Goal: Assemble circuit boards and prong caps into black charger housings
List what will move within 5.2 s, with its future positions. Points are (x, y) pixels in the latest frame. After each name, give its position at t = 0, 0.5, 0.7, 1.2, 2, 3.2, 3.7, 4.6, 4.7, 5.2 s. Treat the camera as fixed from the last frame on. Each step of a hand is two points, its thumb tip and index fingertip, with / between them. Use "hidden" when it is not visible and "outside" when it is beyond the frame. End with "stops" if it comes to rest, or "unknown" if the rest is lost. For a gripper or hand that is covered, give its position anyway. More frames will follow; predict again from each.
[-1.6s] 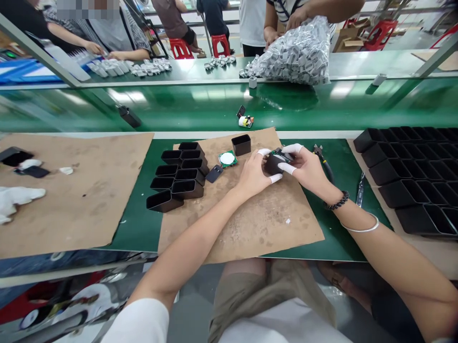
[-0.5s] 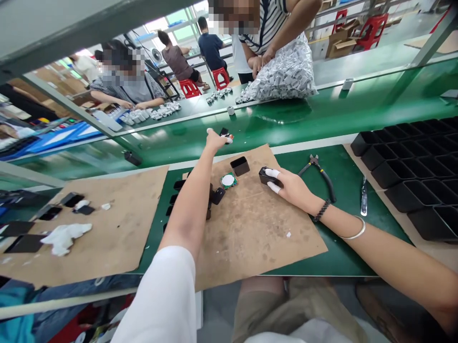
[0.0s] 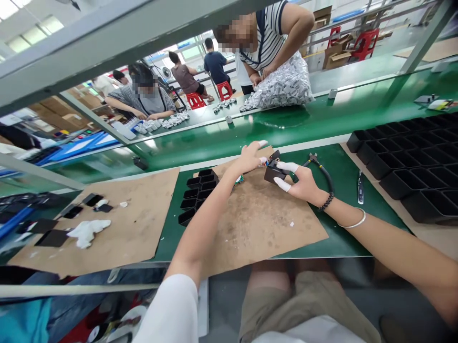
black charger housing with prong cap: (274, 171) (268, 183) (268, 184) (266, 186) (267, 187) (261, 180) (262, 180) (266, 183) (266, 183) (274, 171)
left hand: (265, 158)/(267, 145) (278, 192)/(270, 169) (275, 192)/(268, 171) (272, 197)/(270, 172) (271, 198)/(267, 171) (271, 189)/(261, 169) (272, 189)/(262, 168) (275, 192)/(268, 170) (275, 191)/(267, 170) (260, 182)/(252, 165)
right hand: (277, 179)/(274, 167) (269, 182)/(265, 181) (270, 183)/(265, 177) (267, 181)/(268, 178) (266, 190)/(265, 176) (269, 188)/(260, 171) (271, 186)/(261, 168) (270, 183)/(263, 181) (269, 185)/(262, 180) (274, 179)/(268, 171)

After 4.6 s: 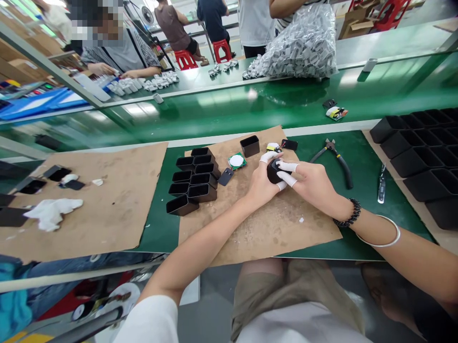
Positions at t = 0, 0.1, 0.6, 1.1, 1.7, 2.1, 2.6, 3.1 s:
black charger housing with prong cap: (276, 171) (275, 171) (295, 154) (291, 169) (288, 164) (287, 163) (292, 166) (292, 163)
left hand: (284, 182)/(279, 155) (284, 181)/(277, 155) (269, 170)/(261, 148) (262, 165)/(255, 151) (292, 179)/(274, 151) (286, 176)/(272, 153) (261, 174)/(259, 150) (285, 177)/(274, 152)
right hand: (282, 172)/(272, 168) (280, 174)/(272, 167) (286, 167)/(281, 157) (281, 175)/(274, 166) (283, 161)/(275, 159) (283, 160)/(281, 160) (284, 170)/(280, 161) (283, 161)/(285, 160)

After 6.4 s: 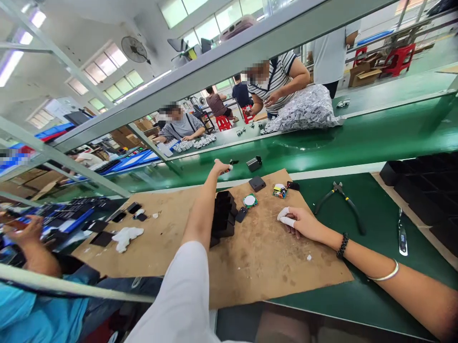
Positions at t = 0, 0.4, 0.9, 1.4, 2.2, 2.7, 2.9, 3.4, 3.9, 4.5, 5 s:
black charger housing: (257, 184) (258, 188) (251, 224) (242, 242) (251, 275) (266, 294) (268, 308) (280, 327) (283, 329) (284, 331) (283, 314)
circuit board with white pad and prong cap: (244, 192) (263, 211) (265, 215) (263, 216) (270, 216) (280, 285) (269, 322) (275, 342) outside stops
right hand: (278, 222)/(279, 223) (282, 225)/(282, 225) (285, 219)/(282, 216) (270, 220)/(257, 214) (273, 227)/(276, 224) (281, 300)/(285, 256) outside/(283, 294) outside/(291, 309) outside/(297, 313) outside/(285, 312) unknown

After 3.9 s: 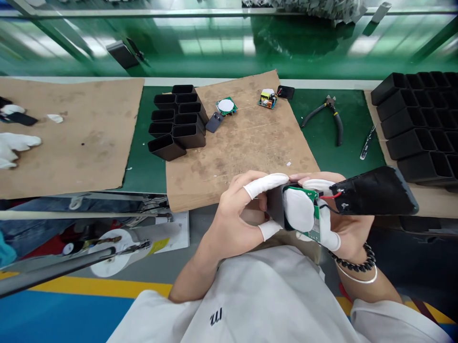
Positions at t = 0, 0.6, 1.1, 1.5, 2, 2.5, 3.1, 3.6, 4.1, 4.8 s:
black charger housing: (279, 206) (278, 207) (278, 196) (277, 202) (277, 203) (279, 203) (277, 204) (276, 205) (274, 206) (273, 207)
circuit board with white pad and prong cap: (301, 210) (289, 213) (295, 213) (301, 213) (298, 215) (297, 212) (294, 212) (292, 213) (287, 214) (288, 213)
left hand: (275, 215)/(289, 181) (278, 214)/(285, 185) (279, 208)/(277, 177) (276, 210)/(282, 180) (277, 211)/(284, 180) (281, 213)/(284, 181) (277, 213)/(285, 181) (275, 213)/(285, 183) (277, 214)/(284, 184) (277, 217)/(279, 185)
right hand: (296, 231)/(308, 188) (285, 231)/(290, 190) unknown

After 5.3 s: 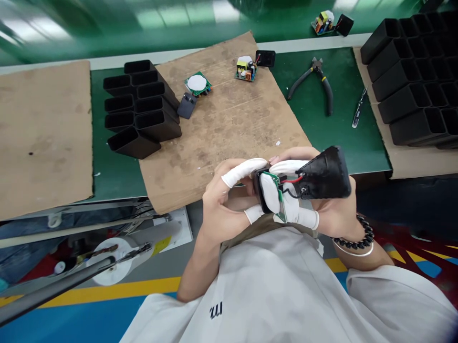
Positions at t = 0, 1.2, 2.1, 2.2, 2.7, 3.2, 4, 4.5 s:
black charger housing: (260, 191) (251, 150) (261, 149) (262, 152) (271, 141) (265, 147) (270, 154) (274, 157)
circuit board with white pad and prong cap: (272, 193) (275, 154) hidden hidden hidden hidden hidden hidden
left hand: (270, 199)/(264, 166) (246, 166)/(264, 147) (258, 164)/(252, 139) (258, 167)/(250, 142) (242, 163)/(233, 145) (262, 163)/(252, 132) (271, 161)/(269, 142) (275, 166)/(268, 148)
right hand: (272, 214)/(272, 173) (306, 112)/(288, 130) (261, 158)/(259, 142) (262, 154)/(259, 141) (269, 149)/(268, 136) (269, 158)/(259, 145) (274, 159)/(270, 156) (270, 157)/(256, 147)

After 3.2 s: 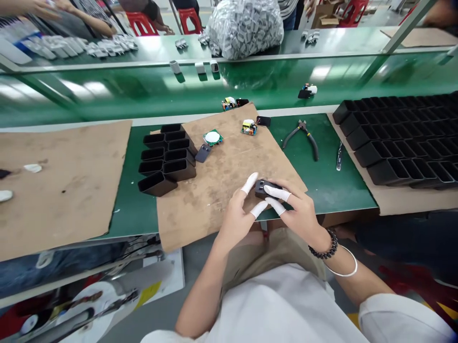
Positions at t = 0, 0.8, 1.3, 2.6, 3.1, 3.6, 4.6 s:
black charger housing: (266, 190) (270, 197) (274, 199) (275, 196) (276, 193) (274, 193) (270, 190)
circuit board with wired prong cap: (229, 103) (229, 103) (229, 103) (229, 103) (152, 100) (217, 123) (217, 123)
left hand: (264, 202)/(255, 176) (272, 201)/(269, 184) (275, 205)/(268, 189) (206, 145)/(205, 134) (173, 106)/(164, 99) (222, 97)/(219, 90) (271, 215)/(251, 181)
right hand: (270, 198)/(261, 189) (273, 199)/(271, 197) (270, 199)/(259, 191) (272, 197)/(272, 194) (272, 195)/(270, 186) (274, 195)/(270, 184) (275, 193)/(281, 188)

